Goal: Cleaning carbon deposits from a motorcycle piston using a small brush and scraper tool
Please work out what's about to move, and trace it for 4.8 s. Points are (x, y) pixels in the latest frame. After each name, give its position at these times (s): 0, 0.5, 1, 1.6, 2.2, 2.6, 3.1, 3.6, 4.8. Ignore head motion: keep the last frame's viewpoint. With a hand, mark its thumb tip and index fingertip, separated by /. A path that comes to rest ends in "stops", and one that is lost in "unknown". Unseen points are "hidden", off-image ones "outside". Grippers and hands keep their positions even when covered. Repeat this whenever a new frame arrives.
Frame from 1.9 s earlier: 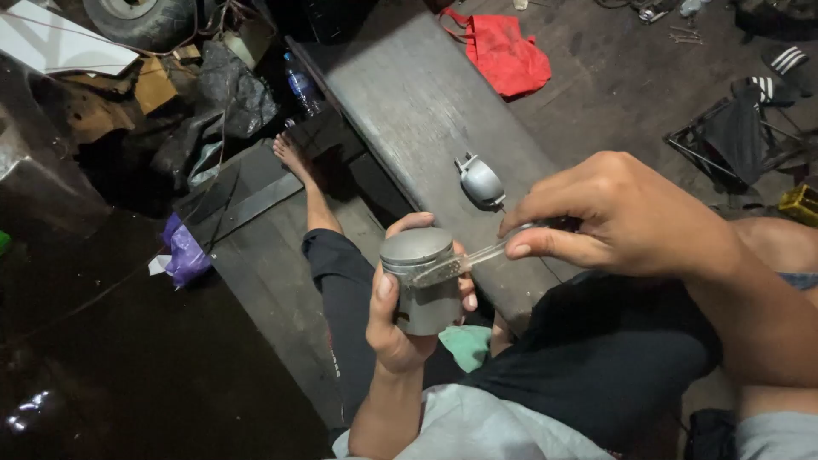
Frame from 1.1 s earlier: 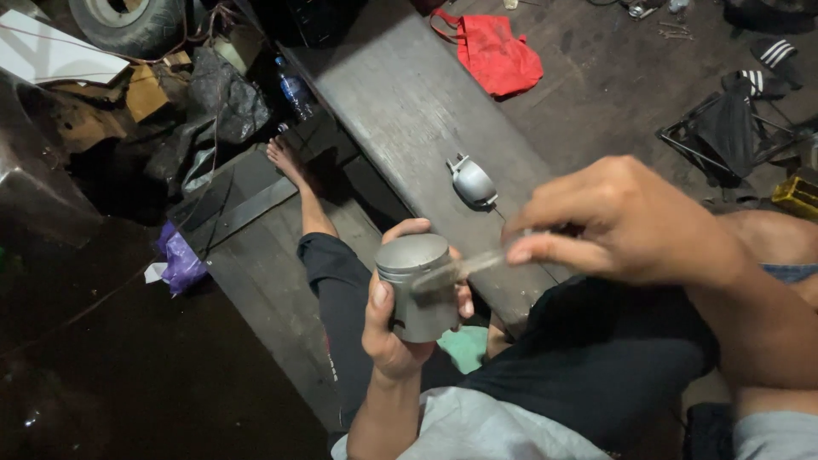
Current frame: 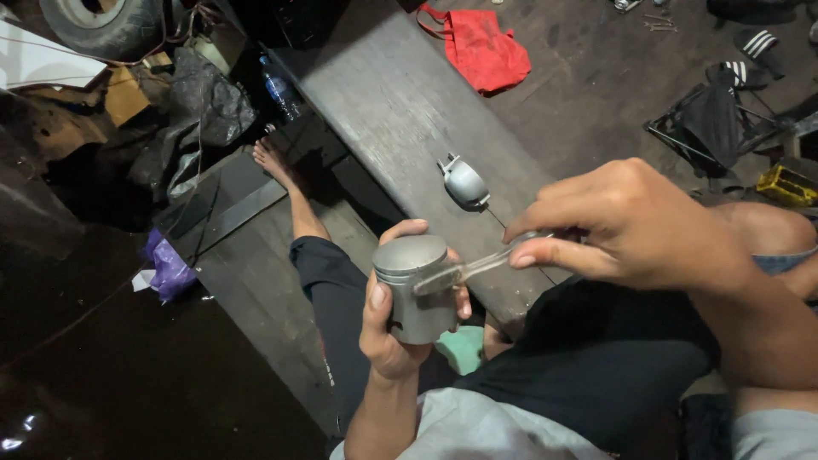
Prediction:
gray metal piston: (415, 290) (422, 293) (429, 292) (431, 289) (429, 288) (432, 287) (454, 286) (426, 297) (458, 287)
clear plastic toothbrush: (493, 259) (497, 277) (494, 311) (510, 280) (510, 257) (499, 301) (522, 262) (521, 242) (513, 278)
left hand: (384, 284)/(418, 221) (387, 286)/(427, 225) (395, 288)/(434, 227) (402, 286)/(436, 222) (398, 284)/(433, 221) (400, 284)/(436, 222) (443, 302)/(449, 216) (409, 317)/(421, 221) (450, 313)/(448, 223)
right hand: (521, 263)/(520, 247) (523, 279)/(524, 266) (520, 309)/(533, 290) (541, 283)/(542, 268) (538, 261)/(541, 250) (528, 301)/(530, 284) (550, 262)/(544, 248) (551, 242)/(543, 233) (547, 272)/(541, 263)

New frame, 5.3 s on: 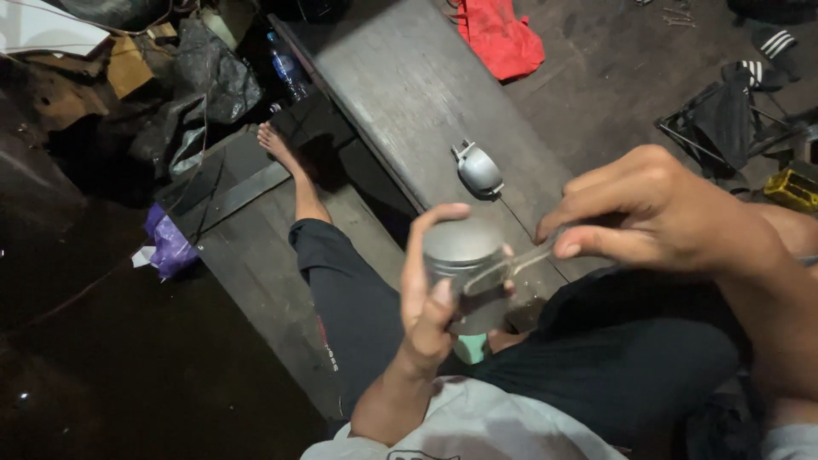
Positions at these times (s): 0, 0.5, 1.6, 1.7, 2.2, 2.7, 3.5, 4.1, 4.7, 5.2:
gray metal piston: (467, 273) (446, 270) (457, 259) (457, 256) (468, 261) (473, 260) (454, 275) (478, 267) (443, 271) (457, 265)
clear plastic toothbrush: (530, 256) (531, 244) (525, 261) (528, 219) (535, 240) (556, 255) (545, 226) (524, 242) (545, 212) (521, 233)
left hand: (452, 285)/(459, 205) (429, 283)/(441, 203) (498, 292)/(455, 212) (495, 291)/(453, 212) (504, 292)/(466, 217) (512, 293)/(466, 213) (432, 286)/(459, 192) (483, 284)/(472, 187) (415, 283)/(448, 186) (452, 275)/(453, 186)
right hand: (560, 252)/(555, 244) (560, 243)/(555, 234) (553, 261)/(553, 258) (566, 218)/(569, 217) (577, 238)/(572, 237) (609, 254)/(603, 251) (572, 220)/(580, 227) (548, 238)/(557, 242) (570, 203)/(589, 202) (552, 226)/(562, 222)

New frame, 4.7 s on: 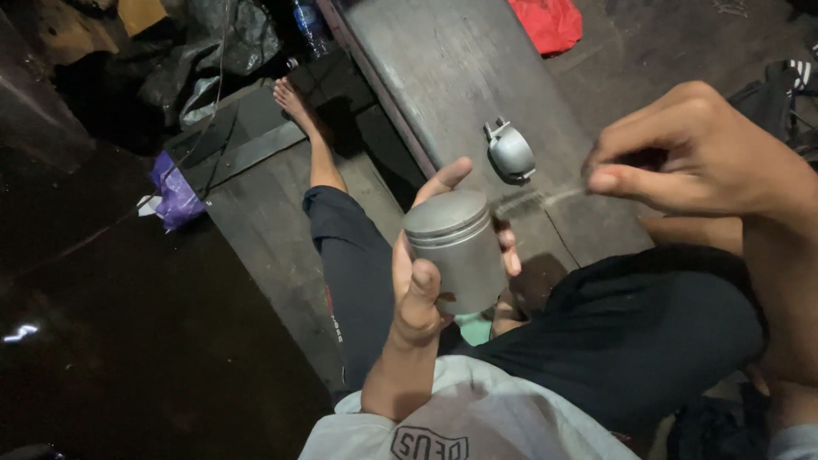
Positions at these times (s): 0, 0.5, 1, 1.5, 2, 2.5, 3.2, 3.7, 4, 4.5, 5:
gray metal piston: (458, 252) (472, 246) (461, 245) (472, 246) (476, 245) (476, 247) (470, 248) (467, 247) (466, 248) (469, 253) (468, 259)
clear plastic toothbrush: (565, 194) (539, 215) (524, 267) (541, 253) (542, 223) (544, 217) (536, 234) (527, 245) (523, 260) (534, 259) (536, 242)
left hand: (430, 263)/(466, 162) (469, 256)/(470, 162) (429, 241)/(475, 162) (447, 243)/(489, 168) (458, 243)/(490, 168) (452, 244)/(488, 169) (445, 242)/(483, 169) (442, 238)/(480, 166) (439, 244)/(480, 170) (443, 243)/(486, 175) (443, 252)/(488, 180)
right hand: (593, 186)/(612, 185) (573, 210)/(584, 206) (556, 267)/(571, 261) (566, 253)/(573, 251) (580, 217)/(586, 218) (580, 214)/(591, 216) (569, 234)/(578, 233) (561, 245)/(576, 242) (556, 258)/(563, 253) (570, 261)/(584, 252) (580, 239)/(595, 233)

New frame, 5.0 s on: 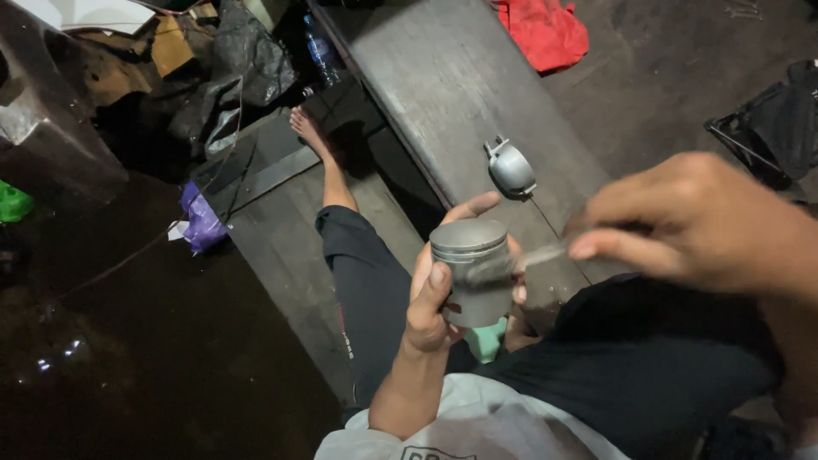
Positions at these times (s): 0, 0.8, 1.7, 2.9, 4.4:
clear plastic toothbrush: (541, 256) (540, 242) (534, 241) (520, 248) (521, 244)
left hand: (447, 265)/(493, 195) (439, 266)/(484, 194) stops
right hand: (584, 253)/(599, 247) (576, 245)/(583, 238) (570, 243)/(576, 238) (554, 252)/(566, 243) (554, 249)/(568, 245)

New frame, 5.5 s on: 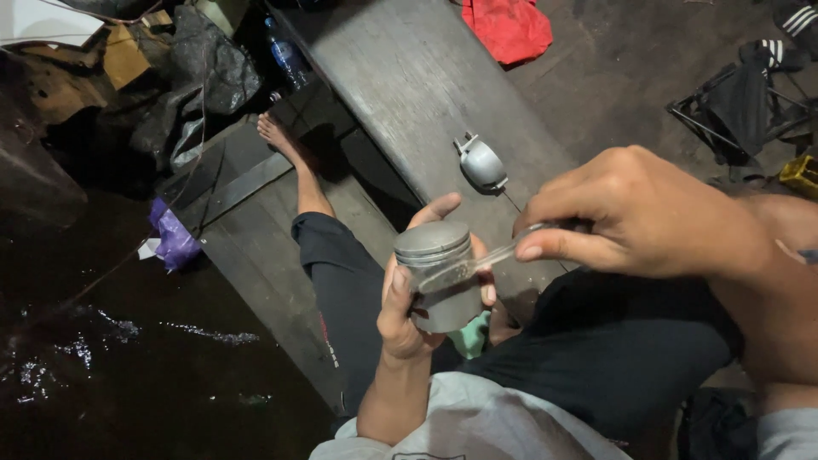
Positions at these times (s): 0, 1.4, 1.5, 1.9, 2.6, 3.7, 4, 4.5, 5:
right hand: (526, 258)/(537, 246) (529, 258)/(553, 251) (534, 250)/(546, 243) (527, 259)/(548, 254) (537, 257)/(552, 248) (531, 261)/(541, 251) (534, 261)/(544, 247) stops

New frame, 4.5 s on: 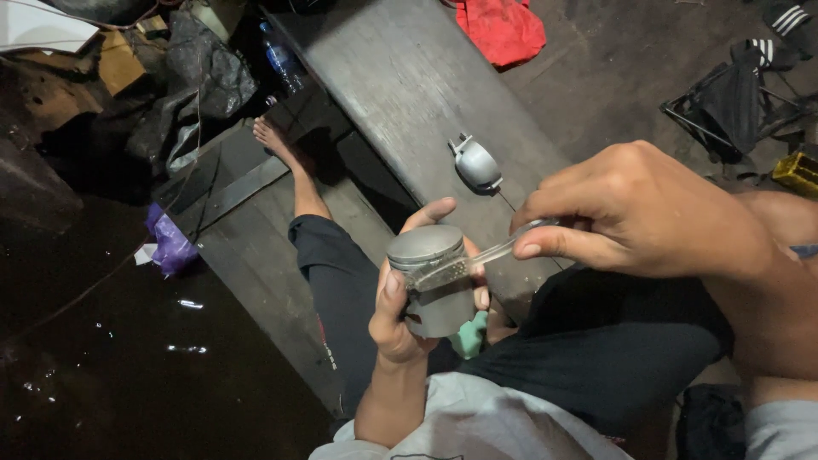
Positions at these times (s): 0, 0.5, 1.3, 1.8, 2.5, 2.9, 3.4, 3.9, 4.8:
clear plastic toothbrush: (491, 254) (491, 254) (492, 254) (493, 253) (492, 252) (493, 246) (490, 242) (485, 244) (494, 237)
left hand: (401, 274)/(447, 199) (403, 274)/(448, 200) (402, 275)/(448, 199) (401, 273)/(449, 200) (401, 274)/(447, 198) (399, 280)/(450, 203) (398, 278)/(446, 203) (434, 293)/(452, 206) (405, 287)/(435, 203)
right hand: (524, 255)/(532, 243) (524, 254)/(537, 244) (523, 255)/(533, 245) (524, 254)/(537, 244) (522, 254)/(533, 241) (525, 245)/(533, 235) (524, 244)/(531, 232) (520, 245)/(528, 242) (528, 240)/(529, 226)

